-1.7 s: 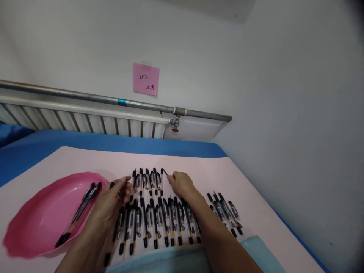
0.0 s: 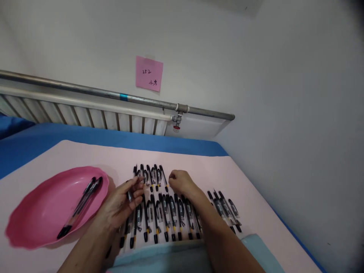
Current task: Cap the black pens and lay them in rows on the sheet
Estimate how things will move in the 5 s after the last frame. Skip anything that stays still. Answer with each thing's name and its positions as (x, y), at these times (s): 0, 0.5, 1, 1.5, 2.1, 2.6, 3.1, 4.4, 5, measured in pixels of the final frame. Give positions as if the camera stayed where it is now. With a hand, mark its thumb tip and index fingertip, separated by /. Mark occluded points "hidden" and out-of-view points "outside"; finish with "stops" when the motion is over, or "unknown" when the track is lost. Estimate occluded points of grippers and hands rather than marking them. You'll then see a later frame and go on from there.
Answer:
clear and black pen cap: (130, 195) (130, 195) (129, 195) (131, 195) (156, 181) (169, 173) (166, 176) stops
black gel pen: (77, 206) (77, 206) (77, 206) (77, 206) (77, 206) (77, 206) (77, 206) (131, 182) (124, 196)
clear and black pen cap: hidden hidden hidden hidden hidden hidden hidden (125, 168) (111, 185)
left hand: (139, 179)/(143, 177) (139, 179)/(142, 178) (138, 179)/(142, 178) (138, 179)/(144, 178) (144, 176)/(151, 174) (131, 171)/(137, 170) (75, 176)/(75, 177) (128, 180)/(128, 178) (105, 174)/(104, 171)
right hand: (172, 178)/(169, 179) (171, 180)/(167, 182) (171, 182)/(167, 182) (170, 179)/(167, 181) (142, 196)/(138, 194) (171, 176)/(169, 177) (172, 173)/(169, 174) (132, 199)/(128, 201) (134, 206)/(133, 212)

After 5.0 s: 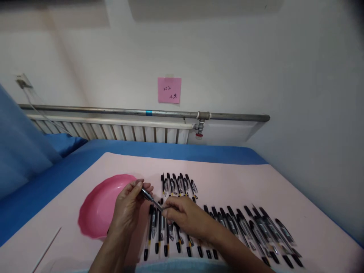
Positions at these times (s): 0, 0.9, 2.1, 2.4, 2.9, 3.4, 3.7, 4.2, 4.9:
black gel pen: (156, 204) (158, 202) (160, 201) (160, 199) (160, 199) (203, 184) (201, 187) (197, 187) (197, 187)
thin black ink refill: hidden hidden hidden hidden hidden (147, 193) (158, 200) (172, 203) (202, 183)
clear and black pen cap: (145, 193) (138, 208) (136, 206) (134, 205) (135, 203) (132, 202) (141, 208) (155, 214) (157, 218)
left hand: (140, 182)/(139, 180) (147, 183)/(150, 182) (144, 181)/(146, 179) (137, 179)/(139, 178) (145, 183)/(147, 182) (141, 183)/(141, 184) (150, 186)/(150, 187) (166, 194)/(165, 195) (168, 207)/(168, 194)
right hand: (167, 214)/(166, 220) (165, 212)/(166, 211) (164, 202)/(163, 211) (164, 201)/(166, 205) (166, 202)/(167, 207) (203, 181)/(202, 184) (201, 185)/(200, 186) (188, 190)/(185, 194) (204, 187)/(202, 188)

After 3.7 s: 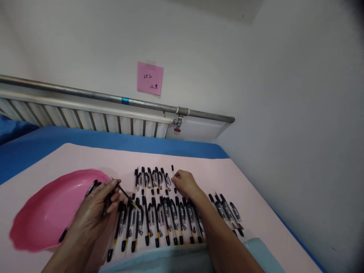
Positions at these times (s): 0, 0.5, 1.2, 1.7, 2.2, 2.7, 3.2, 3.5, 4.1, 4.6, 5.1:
thin black ink refill: (127, 195) (142, 197) (176, 175) (175, 177) (174, 178) (173, 180) (173, 180) (173, 180) (173, 180) hidden hidden
clear and black pen cap: (106, 206) (121, 210) (124, 214) (128, 218) (129, 220) (128, 218) (128, 212) (129, 210) (174, 175) stops
left hand: (119, 181)/(119, 182) (136, 188)/(136, 189) (138, 202)/(140, 187) (144, 205)/(147, 190) (145, 207)/(148, 190) (142, 203)/(143, 189) (139, 192)/(138, 181) (137, 190)/(133, 178) (133, 188)/(133, 181) (89, 179)/(88, 174) (87, 198)/(85, 200)
right hand: (175, 177)/(174, 179) (161, 183)/(158, 187) (177, 179)/(175, 180) (162, 180)/(158, 181) (153, 192)/(149, 193) (176, 186)/(173, 185) (152, 192)/(150, 194) (131, 215)/(127, 207) (175, 176)/(176, 177) (175, 175)/(176, 179) (175, 171)/(177, 178)

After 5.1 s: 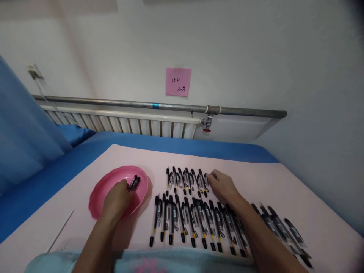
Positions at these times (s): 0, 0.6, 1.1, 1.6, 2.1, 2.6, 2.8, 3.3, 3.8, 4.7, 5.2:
black gel pen: (132, 184) (130, 183) (169, 183) (167, 194) (167, 197) (165, 195) (165, 192) (164, 191) (164, 191) (168, 190) (210, 172)
clear and black pen cap: hidden hidden (160, 171) (130, 182) (145, 192) (142, 193) (142, 194) (141, 192) (141, 192) (141, 192) (127, 187)
left hand: (132, 190)/(130, 191) (134, 183)/(130, 191) (165, 181)/(166, 178) (132, 171)/(130, 171) (153, 177)/(156, 175) (150, 175)/(153, 173) (150, 175)/(152, 172) (148, 173)/(150, 171) (148, 173)/(151, 171) (149, 175)/(150, 173) (133, 174)/(130, 175)
right hand: (208, 174)/(211, 181) (205, 169)/(207, 175) (172, 197)/(170, 199) (174, 205)/(173, 208) (172, 206)/(170, 207) (170, 200)/(167, 211) (169, 203)/(173, 206) (169, 201)/(171, 203) (170, 195)/(168, 202) (172, 197)/(175, 203) (211, 175)/(210, 178)

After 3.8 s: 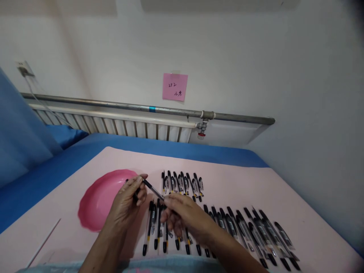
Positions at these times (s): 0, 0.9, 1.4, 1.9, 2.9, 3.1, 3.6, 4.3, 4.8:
black gel pen: (160, 197) (163, 196) (204, 176) (205, 187) stops
thin black ink refill: hidden hidden (139, 185) (148, 190) (213, 181) (209, 186) stops
clear and black pen cap: (135, 197) (135, 197) (120, 193) (127, 195) (152, 208) (154, 210) (158, 216) (158, 216) (167, 212)
left hand: (143, 178)/(146, 175) (144, 180)/(146, 178) (128, 179)/(124, 179) (137, 179)/(134, 181) (165, 189)/(164, 193) (166, 191)/(165, 194) (172, 196)/(171, 201) (169, 200)/(168, 191) (171, 195)/(171, 188)
right hand: (165, 200)/(163, 208) (167, 203)/(170, 209) (206, 180)/(205, 183) (209, 188)/(209, 190) (216, 185)/(212, 185) (213, 188)/(209, 188) (185, 196)/(182, 194) (217, 192)/(212, 192) (180, 200)/(175, 199)

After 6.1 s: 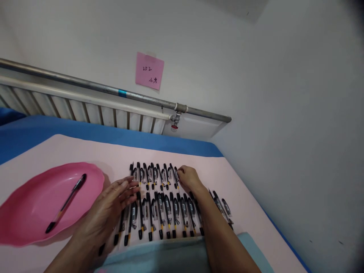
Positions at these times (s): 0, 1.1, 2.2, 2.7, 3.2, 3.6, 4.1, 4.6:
black gel pen: (67, 203) (78, 181) (185, 201) (181, 202) (178, 200) (176, 197) stops
clear and black pen cap: hidden (87, 162) (145, 174) hidden hidden hidden hidden hidden
left hand: (129, 181)/(132, 177) (89, 176)/(87, 180) (149, 170)/(149, 167) (171, 181)/(173, 179) (166, 175)/(167, 176) (162, 173)/(163, 172) stops
right hand: (180, 171)/(177, 172) (171, 164)/(167, 165) (184, 207)/(184, 209) (184, 206)/(175, 210) (180, 200)/(176, 203) (178, 198)/(174, 200) (178, 194)/(171, 203) (176, 199)/(171, 207)

